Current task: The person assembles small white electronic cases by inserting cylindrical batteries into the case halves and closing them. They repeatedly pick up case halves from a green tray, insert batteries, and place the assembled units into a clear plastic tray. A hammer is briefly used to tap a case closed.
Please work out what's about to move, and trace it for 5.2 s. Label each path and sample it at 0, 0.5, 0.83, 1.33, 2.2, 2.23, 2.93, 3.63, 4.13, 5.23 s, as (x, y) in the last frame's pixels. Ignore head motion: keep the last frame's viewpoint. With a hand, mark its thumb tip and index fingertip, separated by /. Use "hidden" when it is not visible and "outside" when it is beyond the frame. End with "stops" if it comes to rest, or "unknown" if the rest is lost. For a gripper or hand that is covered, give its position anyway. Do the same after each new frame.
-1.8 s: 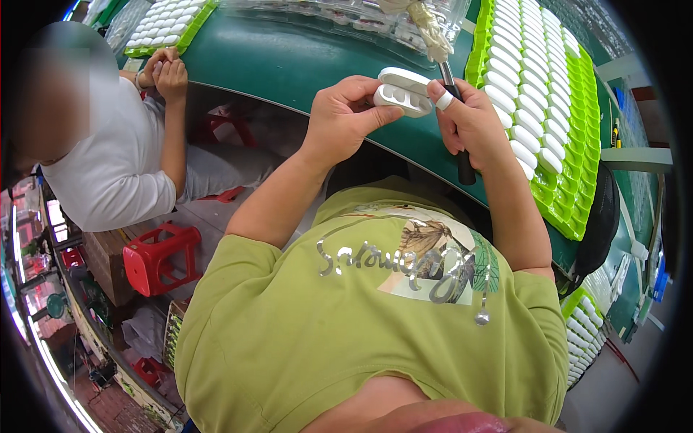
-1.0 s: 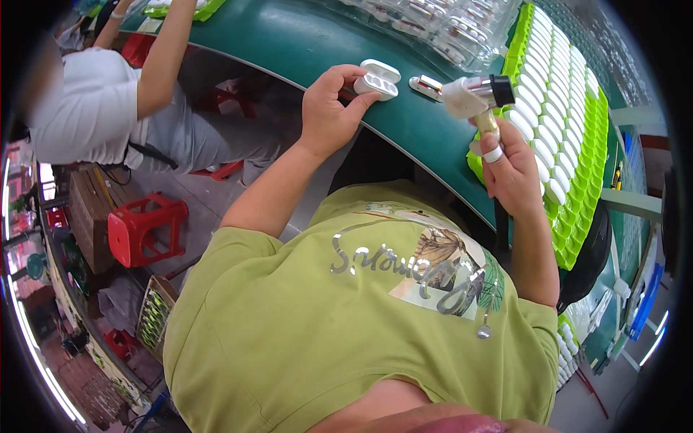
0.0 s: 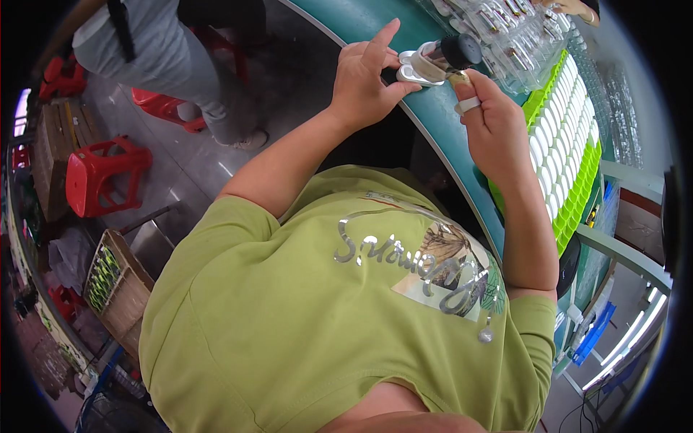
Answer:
white earbud charging case: (413, 69) (407, 69) (409, 69) (412, 69) (395, 76) (399, 76) (444, 115) (456, 127) (433, 133) (373, 48)
black-handled hammer: (460, 82) (440, 79) (441, 82) (445, 82) (407, 28) (409, 29) (435, 41) stops
left hand: (411, 86)/(398, 27) (413, 87)/(402, 31) (415, 87)/(404, 28) (414, 85)/(402, 24) (385, 98)/(329, 9) (388, 98)/(332, 7) (436, 132)/(441, 88) (448, 136)/(452, 100) (407, 138)/(427, 68) (373, 67)/(342, 19)
right hand: (457, 88)/(453, 83) (446, 87)/(443, 84) (453, 93)/(447, 85) (457, 97)/(449, 86) (413, 36)/(412, 15) (417, 37)/(416, 15) (460, 123)/(457, 102) (463, 139)/(461, 122) (439, 137)/(456, 98) (425, 30)/(424, 13)

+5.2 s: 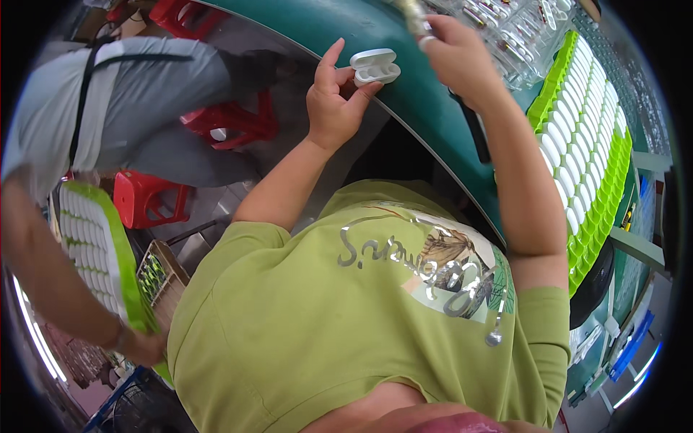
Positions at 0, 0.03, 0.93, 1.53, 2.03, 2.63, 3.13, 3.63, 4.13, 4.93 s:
white earbud charging case: (375, 67) (374, 67) (412, 97) (417, 87) (427, 86) (430, 86) (398, 115) (427, 127) (474, 174) (502, 200)
black-handled hammer: (431, 45) (444, 51) (477, 106) (465, 99) (483, 102) (511, 102) (411, 44) (405, 61) stops
left hand: (379, 86)/(341, 43) (378, 86)/(341, 44) (409, 116)/(400, 104) (414, 111)/(412, 100) (421, 107)/(420, 97) (422, 106)/(421, 96) (389, 139)/(386, 127) (412, 152)/(398, 128) (452, 184)/(457, 118) (473, 207)/(504, 135)
right hand: (421, 41)/(419, 23) (432, 42)/(427, 25) (470, 89)/(468, 102) (467, 100)/(472, 97) (481, 103)/(486, 97) (509, 90)/(504, 90) (407, 29)/(401, 15) (457, 160)/(451, 118) (481, 200)/(490, 161) (509, 220)/(514, 182)

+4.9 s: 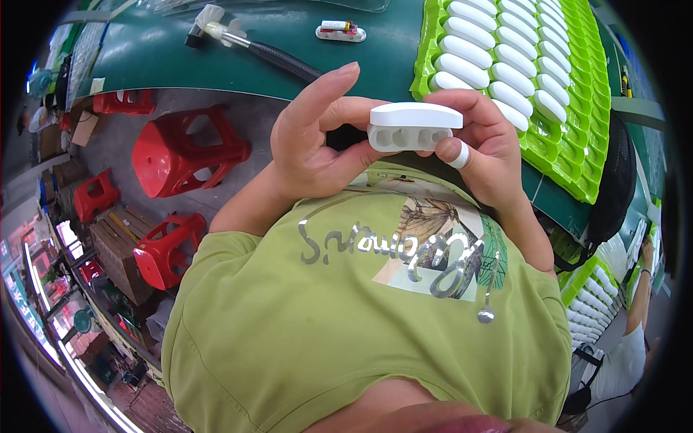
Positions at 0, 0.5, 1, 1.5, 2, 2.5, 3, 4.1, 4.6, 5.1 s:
white earbud charging case: (414, 127) (414, 124) (422, 117) (435, 112) (440, 122) (531, 91) (545, 125) stops
left hand: (390, 151)/(347, 57) (387, 136)/(387, 87) (403, 142)/(402, 92) (420, 131)/(420, 75) (421, 124)/(423, 89) (456, 94)/(466, 63) (439, 70)/(442, 54) unknown
right hand: (439, 146)/(429, 96) (425, 143)/(425, 97) (427, 148)/(446, 84) (459, 107)/(445, 107) (461, 148)/(459, 100) (532, 113)/(539, 95) (546, 145)/(556, 126) (571, 98)/(573, 89) (573, 97)/(575, 89) (560, 36)/(560, 21)

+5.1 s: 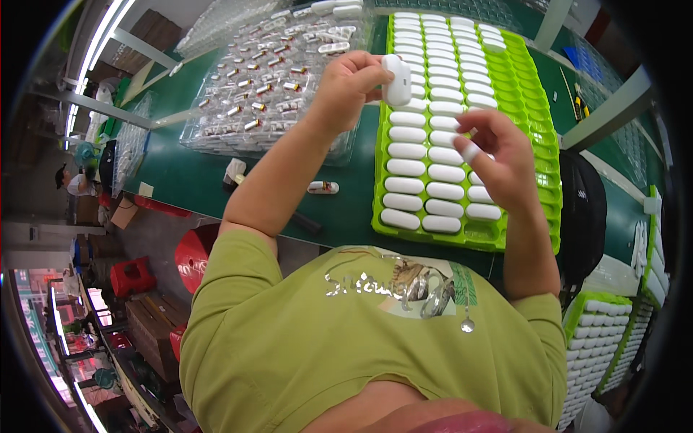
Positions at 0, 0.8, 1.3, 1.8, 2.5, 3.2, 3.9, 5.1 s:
white earbud case shell: (396, 80) (432, 132) (455, 217) (375, 197) (400, 233) (399, 202) (409, 200) (410, 206)
white case insert with battery: (322, 187) (322, 187) (322, 187) (410, 153) (434, 200) (442, 173) (422, 199) (424, 205)
left hand: (386, 74)/(387, 73) (427, 160)/(417, 105) (444, 245)/(450, 174) (373, 227)/(370, 165) (373, 256)/(420, 218) (386, 232)/(414, 179) (411, 227)/(411, 176) (416, 237)/(414, 185)
right hand: (457, 142)/(460, 123) (444, 107)/(429, 106) (329, 186)/(326, 170) (421, 163)/(411, 144) (438, 215)/(422, 192) (439, 200)/(451, 145) (427, 224)/(425, 177) (431, 225)/(424, 185)

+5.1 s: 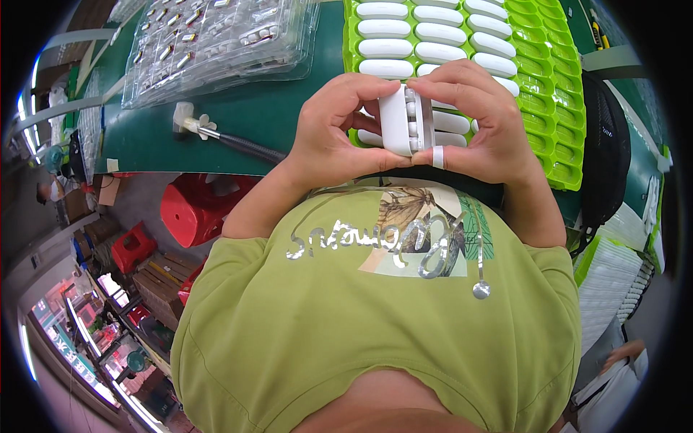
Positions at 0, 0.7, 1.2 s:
white earbud case shell: (397, 120) (403, 128) (402, 98)
left hand: (408, 160)/(401, 91) (408, 166)/(403, 92) (416, 138)/(400, 69)
right hand: (428, 145)/(415, 92) (423, 158)/(408, 94) (428, 119)/(416, 79)

